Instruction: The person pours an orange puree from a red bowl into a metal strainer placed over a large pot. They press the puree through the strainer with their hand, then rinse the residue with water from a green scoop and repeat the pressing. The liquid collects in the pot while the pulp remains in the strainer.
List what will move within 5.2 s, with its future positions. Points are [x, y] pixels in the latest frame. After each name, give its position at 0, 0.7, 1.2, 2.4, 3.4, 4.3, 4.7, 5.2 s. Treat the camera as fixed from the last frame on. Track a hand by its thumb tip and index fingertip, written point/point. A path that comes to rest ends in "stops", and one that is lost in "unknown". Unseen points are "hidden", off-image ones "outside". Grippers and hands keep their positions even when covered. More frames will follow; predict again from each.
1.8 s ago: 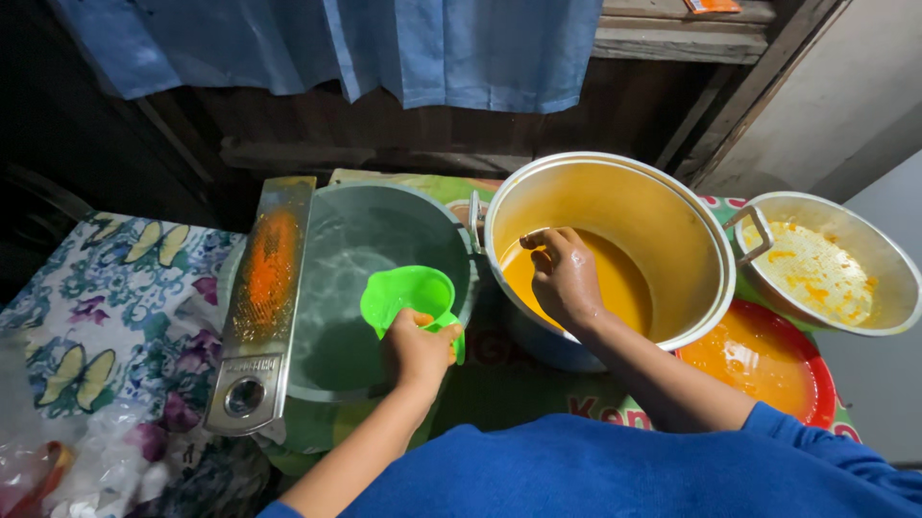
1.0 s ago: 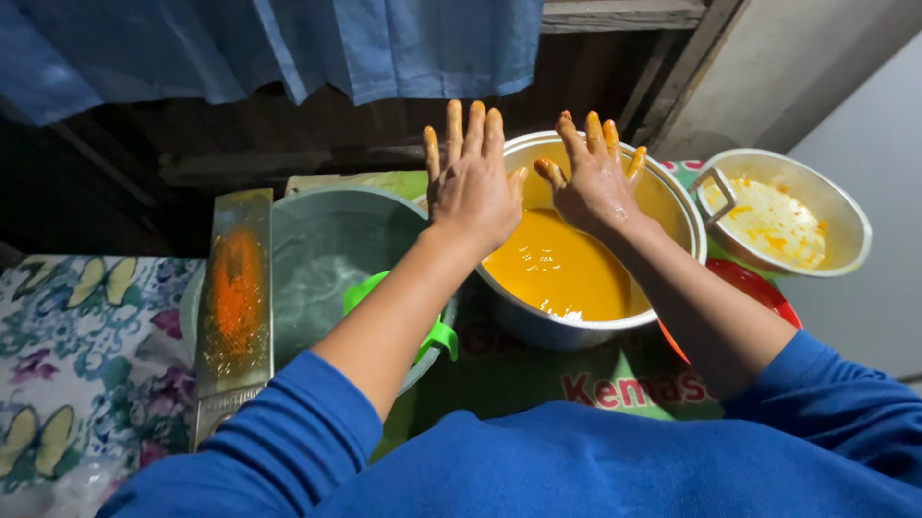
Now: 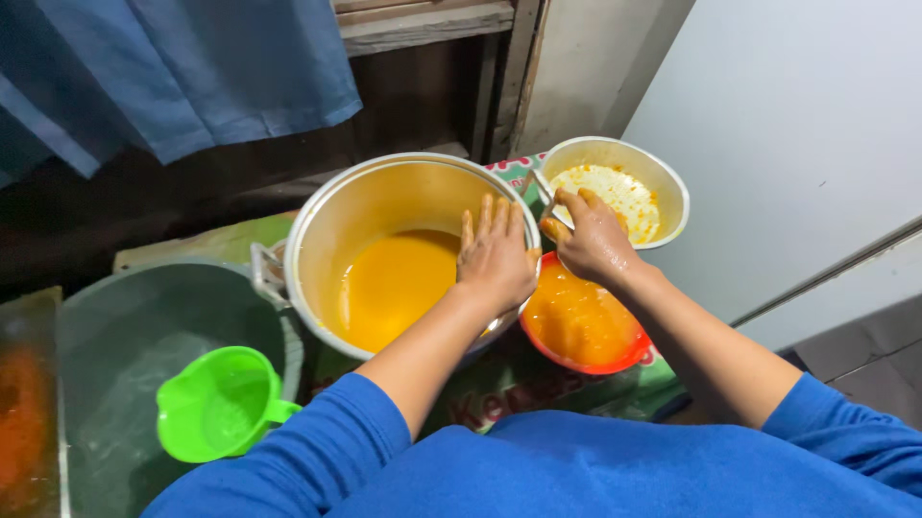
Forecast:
left hand: [538, 253]/[513, 200] [540, 261]/[525, 217] stops
right hand: [548, 226]/[558, 196] [552, 330]/[533, 265] [546, 332]/[538, 279] [568, 298]/[556, 305] [541, 326]/[529, 287] [561, 345]/[570, 340] [559, 343]/[559, 342] [561, 295]/[555, 302]

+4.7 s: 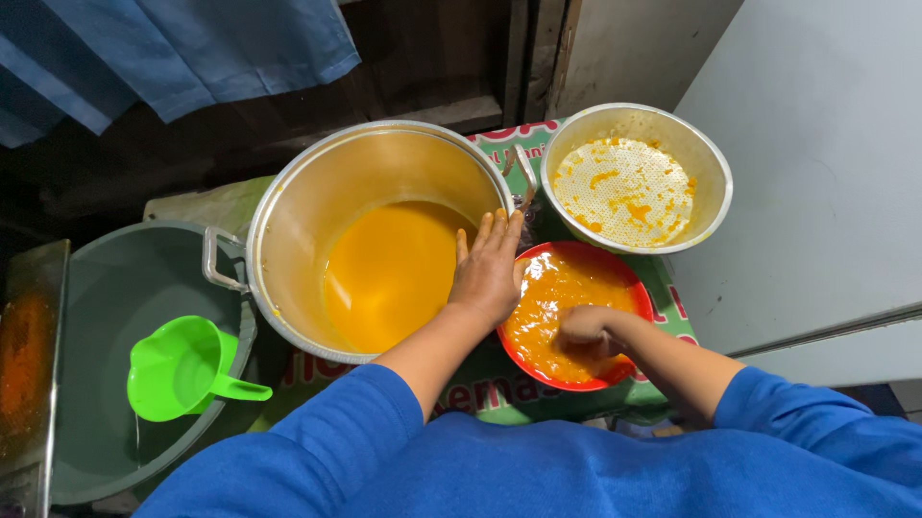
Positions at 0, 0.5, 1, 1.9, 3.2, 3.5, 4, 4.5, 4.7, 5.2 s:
right hand: [560, 349]/[561, 348] [567, 298]/[560, 304] [564, 278]/[574, 280] [545, 331]/[534, 292] [566, 343]/[548, 330] [563, 313]/[566, 317] [566, 304]/[567, 301] [553, 304]/[539, 290] [553, 339]/[526, 296] [567, 340]/[570, 312]

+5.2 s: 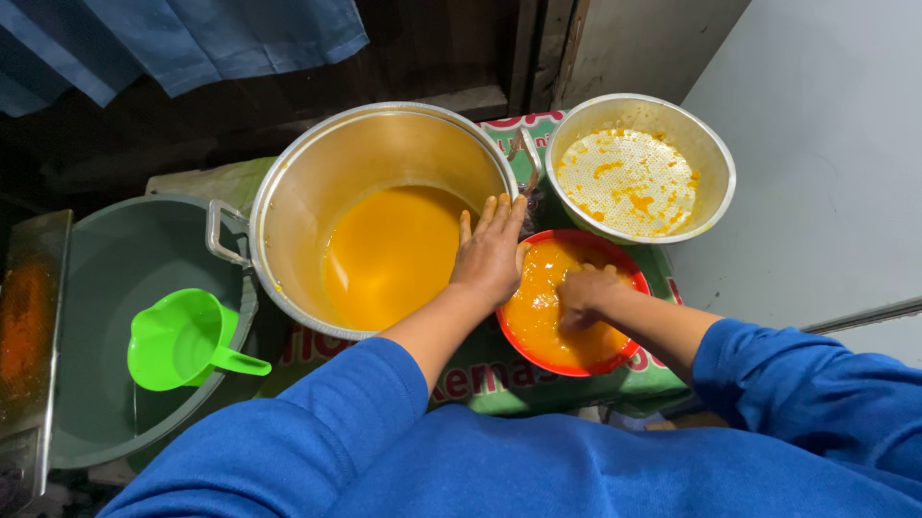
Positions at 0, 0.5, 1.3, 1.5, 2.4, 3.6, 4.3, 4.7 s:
left hand: [524, 247]/[517, 197] [523, 248]/[517, 198] [523, 247]/[517, 198] [522, 247]/[517, 198] [524, 247]/[517, 198] [555, 252]/[561, 222] [590, 205]/[581, 213] [604, 197]/[597, 191]
right hand: [566, 330]/[569, 303] [571, 347]/[576, 340] [553, 305]/[556, 308] [547, 306]/[563, 303] [564, 328]/[564, 301] [553, 306]/[560, 289] [574, 301]/[572, 296] [577, 308]/[581, 297]

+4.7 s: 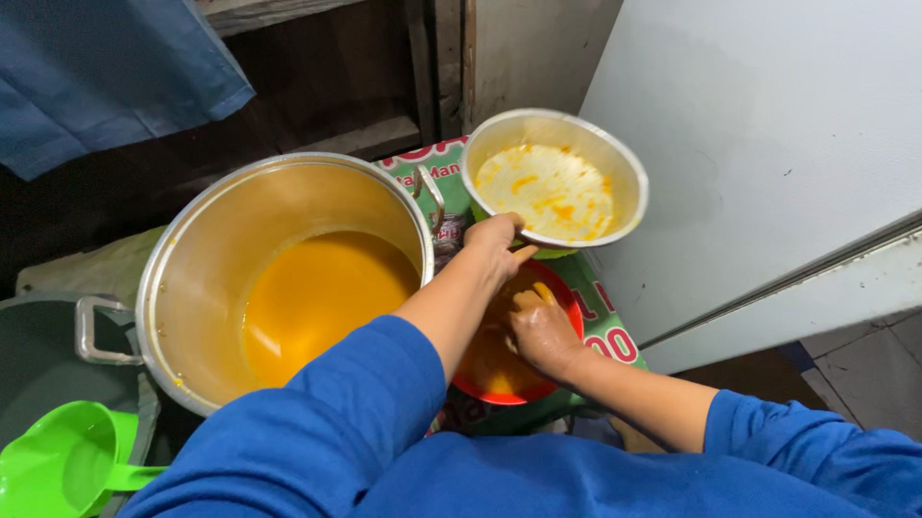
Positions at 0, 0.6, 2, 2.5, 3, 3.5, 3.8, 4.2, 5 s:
green plastic scoop with handle: [66, 463] [66, 463] [66, 463] [67, 468] [113, 441] [56, 413] outside [296, 222] [524, 301]
round metal strainer: [555, 178] [459, 132] [355, 270] [365, 249] [372, 256] [364, 249] [362, 247] [342, 271] [341, 276]
left hand: [523, 220]/[517, 214] [402, 229]/[406, 220] [335, 326]/[344, 315] [355, 349]/[362, 336] [355, 338]/[362, 326] [344, 314]/[355, 302] [353, 304]/[354, 291] [325, 332]/[339, 314] [305, 332]/[301, 307]
right hand: [514, 335]/[517, 323] [503, 324]/[491, 309] [182, 345]/[179, 324] [146, 498]/[50, 407] [138, 400]/[78, 366] [141, 365]/[123, 375] [84, 316]/[69, 290] [355, 102]/[342, 71] [508, 331]/[491, 289]

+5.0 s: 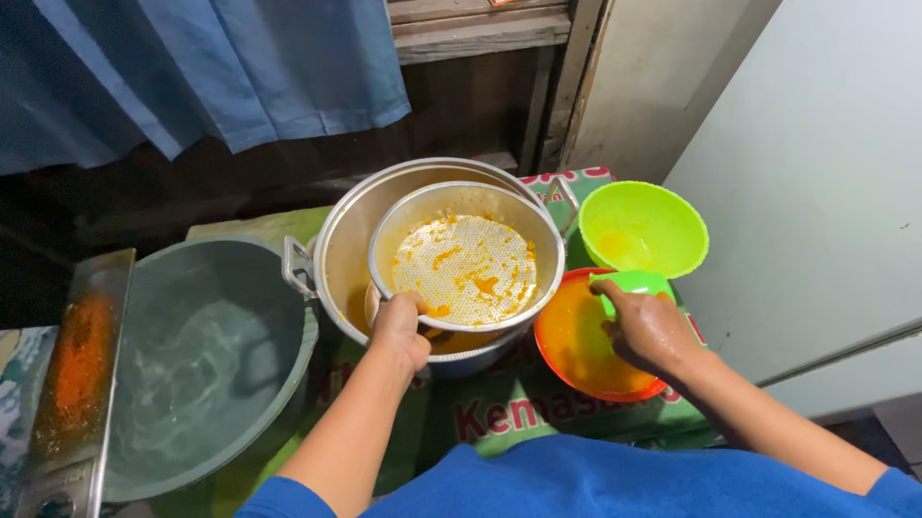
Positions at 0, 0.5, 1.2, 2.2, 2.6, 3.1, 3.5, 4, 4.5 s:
green plastic scoop with handle: [630, 298] [608, 310] [627, 321] [609, 246] [603, 243] [589, 240] [557, 244] [537, 221] [652, 172]
right hand: [608, 325]/[597, 286] [607, 330]/[611, 291] [687, 298]/[682, 294] [651, 197]/[659, 178] [627, 188]/[643, 168] [590, 191]/[607, 161] [541, 220]/[548, 182] [519, 274]/[499, 248] [717, 148]/[718, 146]

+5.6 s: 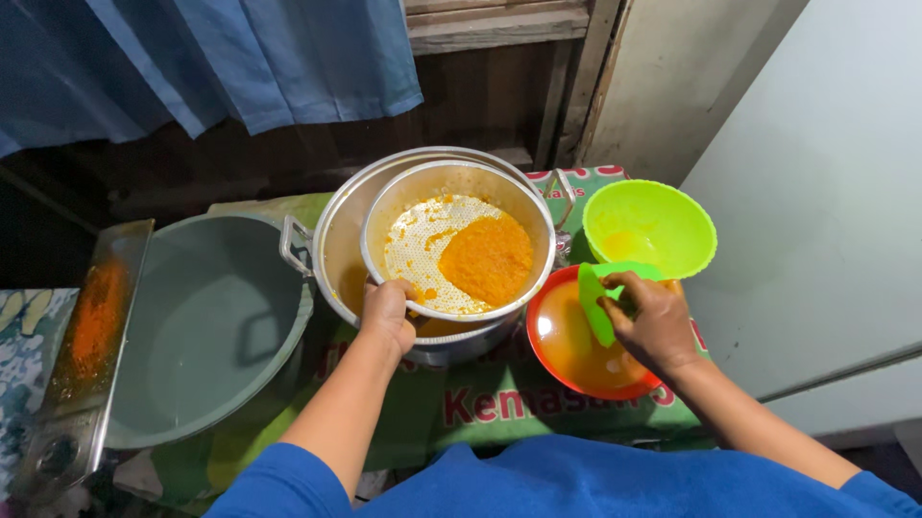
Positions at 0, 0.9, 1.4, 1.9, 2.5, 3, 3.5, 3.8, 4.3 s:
green plastic scoop with handle: [612, 295] [599, 322] [614, 319] [618, 264] [586, 242] [572, 235] [542, 234] [533, 224] [530, 217]
right hand: [602, 304]/[607, 287] [609, 316]/[618, 307] [670, 310]/[673, 300] [689, 245]/[692, 235] [612, 211]/[628, 191] [586, 208]/[603, 187] [544, 219]/[558, 193] [521, 243]/[525, 216] [548, 211]/[559, 190]

